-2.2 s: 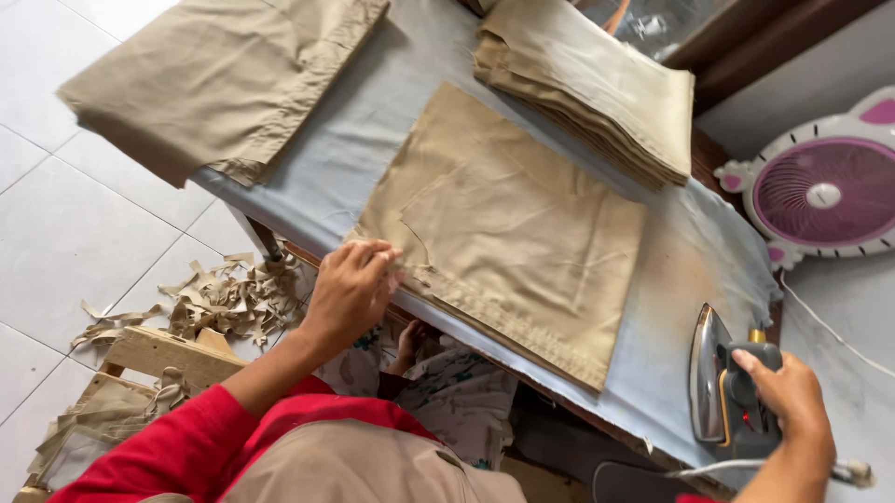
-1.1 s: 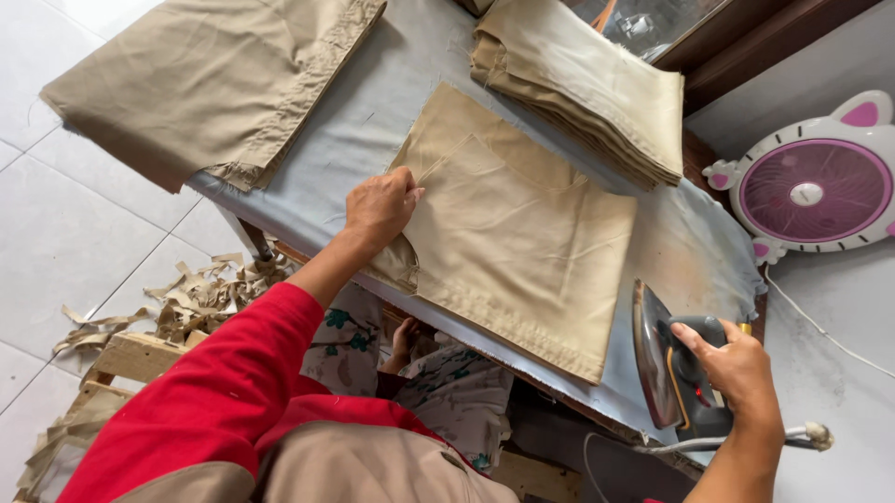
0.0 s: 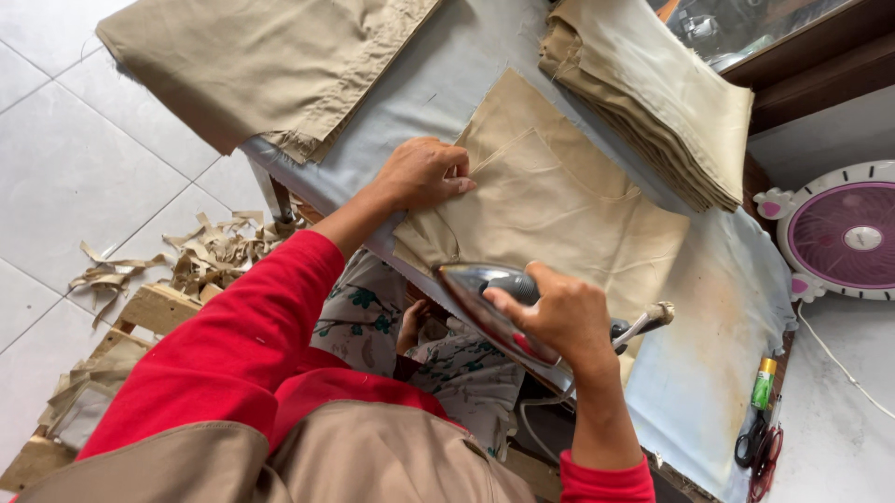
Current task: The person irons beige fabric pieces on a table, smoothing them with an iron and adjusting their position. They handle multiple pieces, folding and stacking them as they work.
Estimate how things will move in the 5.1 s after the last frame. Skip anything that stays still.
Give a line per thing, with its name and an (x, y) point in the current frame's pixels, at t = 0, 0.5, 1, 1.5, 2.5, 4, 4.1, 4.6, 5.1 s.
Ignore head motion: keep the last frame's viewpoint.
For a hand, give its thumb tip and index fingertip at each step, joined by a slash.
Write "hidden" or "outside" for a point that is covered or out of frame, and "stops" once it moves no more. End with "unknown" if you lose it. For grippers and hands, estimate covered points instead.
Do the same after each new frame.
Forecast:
grey electric iron: (506, 310) (519, 300) (472, 287) (457, 274) (558, 315) (599, 270) (581, 247) (527, 219) (546, 327)
left hand: (468, 191)/(459, 184) (469, 190)/(461, 184) (467, 190)/(460, 183) (472, 170)/(466, 172) (472, 201)/(474, 163) (461, 186)/(471, 162) (459, 176)/(468, 157) (454, 134)/(466, 130) (473, 184)/(477, 147)
right hand: (493, 303)/(532, 284) (505, 293)/(543, 275) (452, 281)/(493, 266) (442, 261)/(485, 247) (547, 286)/(578, 293) (591, 242)/(611, 248) (572, 220)/(594, 224) (513, 185)/(538, 188) (535, 324)/(563, 306)

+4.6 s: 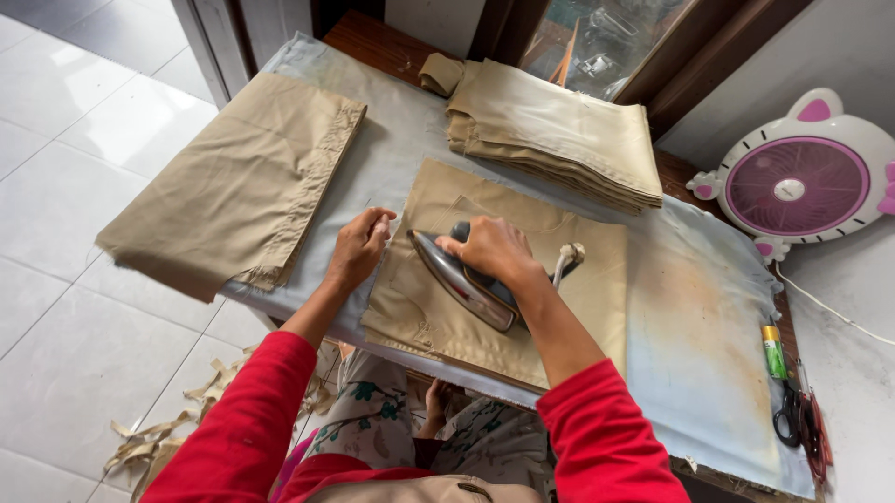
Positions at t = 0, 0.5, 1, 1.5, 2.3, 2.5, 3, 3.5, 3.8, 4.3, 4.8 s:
grey electric iron: (467, 277) (511, 366) (493, 366) (482, 364) (569, 379) (572, 396) (581, 390) (562, 292) (530, 368) (512, 369) (531, 377)
left hand: (385, 229)/(395, 222) (415, 262)/(409, 232) (411, 259)/(408, 233) (410, 256)/(409, 234) stops
right hand: (442, 253)/(469, 247) (497, 365)/(523, 342) (483, 373)/(513, 346) (468, 376)/(500, 349) (561, 375)/(595, 365) (568, 384)/(605, 381) (572, 386)/(601, 381) (544, 266)/(567, 266) (509, 374)/(528, 354) (488, 379)/(511, 355) (512, 383)/(536, 359)

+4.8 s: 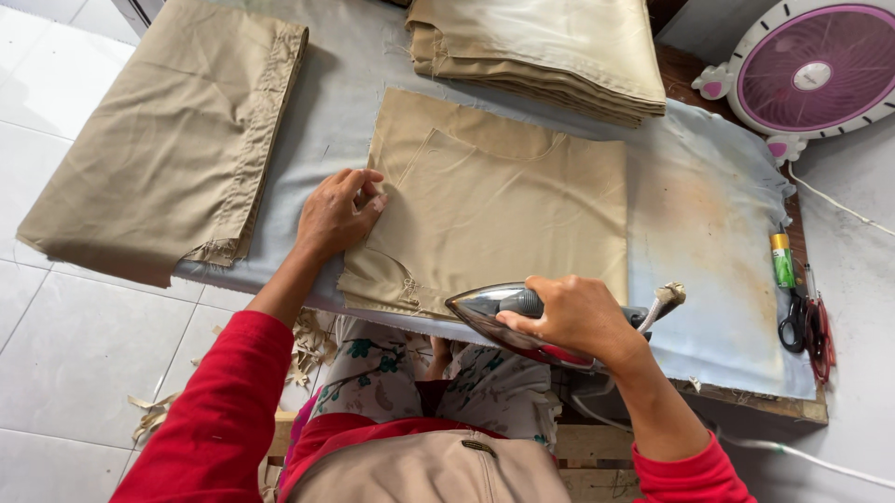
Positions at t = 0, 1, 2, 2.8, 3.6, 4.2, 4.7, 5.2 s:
grey electric iron: (524, 321) (505, 307) (468, 301) (558, 314) (602, 321) (591, 251) (595, 200) (565, 240)
left hand: (381, 211)/(381, 186) (381, 214)/(380, 190) (381, 213)/(379, 188) (470, 239)/(471, 213) (476, 259)/(477, 237) (439, 251)/(437, 219) (410, 233)/(412, 208) (409, 233)/(409, 210)
right hand: (504, 331)/(529, 301) (483, 316)/(517, 292) (440, 307)/(471, 283) (540, 311)/(572, 300) (592, 319)/(618, 305) (579, 223)/(614, 229) (587, 164)/(618, 170) (550, 214)/(579, 207)

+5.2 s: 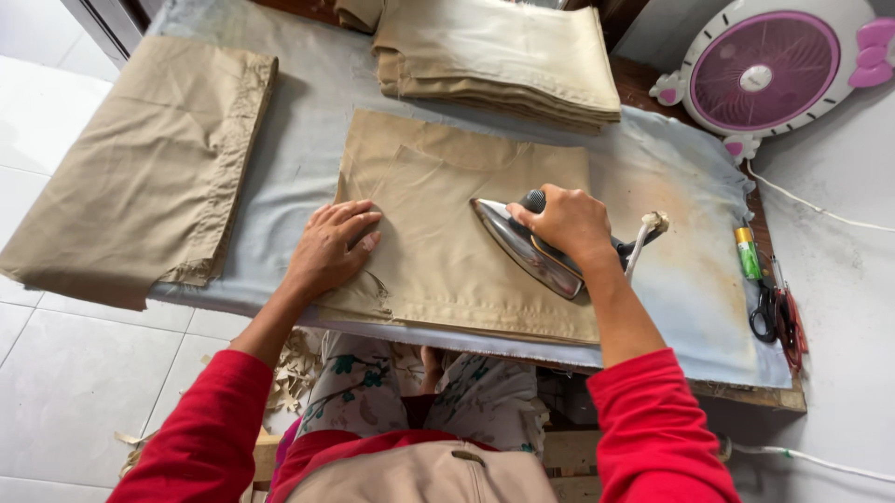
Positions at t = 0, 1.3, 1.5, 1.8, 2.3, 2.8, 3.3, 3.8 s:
grey electric iron: (531, 245) (435, 312) (436, 315) (466, 318) (611, 271) (654, 211) stops
beige fabric piece: (459, 228) (459, 228) (459, 228) (459, 228) (459, 228) (459, 228) (471, 226) (500, 230)
left hand: (380, 246)/(380, 223) (358, 216)/(368, 206) (357, 219)/(366, 210) (360, 218)/(368, 207) (338, 213)/(325, 201) (360, 256)/(322, 258) (365, 267)/(353, 260) (347, 171)/(362, 180)
right hand: (513, 220)/(542, 212) (426, 323)/(451, 291) (427, 331)/(451, 296) (454, 327)/(486, 300) (594, 246)/(636, 249) (586, 320)/(613, 316) (595, 317)/(604, 302) (708, 257)/(691, 232)

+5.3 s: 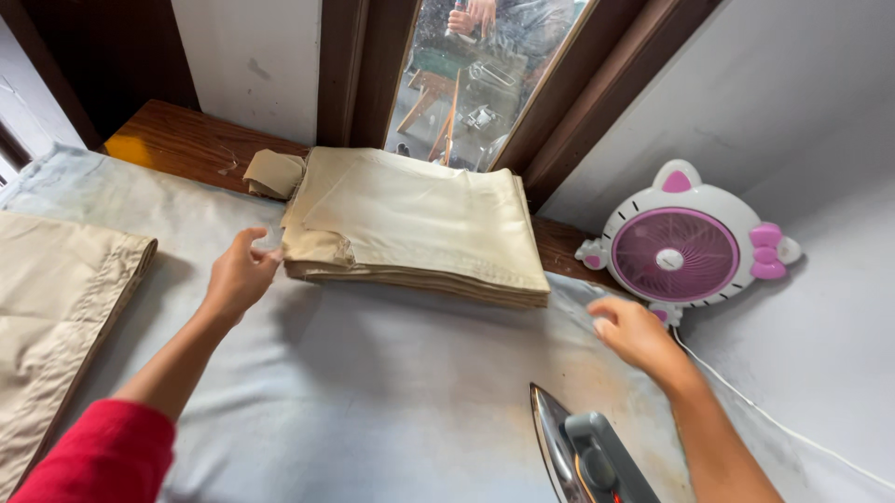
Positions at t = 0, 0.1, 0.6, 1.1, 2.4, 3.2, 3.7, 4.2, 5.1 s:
grey electric iron: (585, 454) (585, 454) (596, 468) (612, 404) (620, 383) stops
beige fabric piece: (56, 321) (56, 321) (56, 321) (56, 321) (125, 377) (245, 455) (235, 467) (233, 463) outside
left hand: (281, 261)/(265, 244) (265, 291)/(258, 272) (108, 437)/(78, 394) (84, 437)/(41, 392) (169, 451)/(177, 475) outside outside outside outside
right hand: (601, 335)/(587, 320) (623, 391)/(612, 379) (612, 430)/(598, 421) (620, 386)/(616, 360) outside outside outside outside outside

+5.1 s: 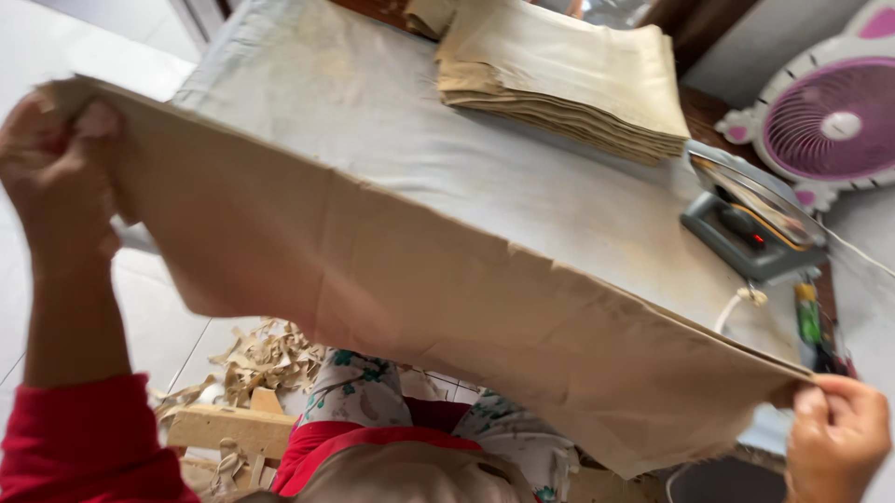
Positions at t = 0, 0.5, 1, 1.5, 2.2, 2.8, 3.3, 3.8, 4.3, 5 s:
grey electric iron: (752, 217) (752, 217) (752, 217) (752, 217) (752, 217) (752, 217) (771, 233) (713, 315) (394, 295) (262, 239)
beige fabric piece: (427, 286) (454, 285) (454, 237) (454, 195) stops
left hand: (156, 166)/(139, 172) (153, 93)/(157, 89) unknown
right hand: (812, 398)/(819, 390) (833, 361)/(836, 345) unknown

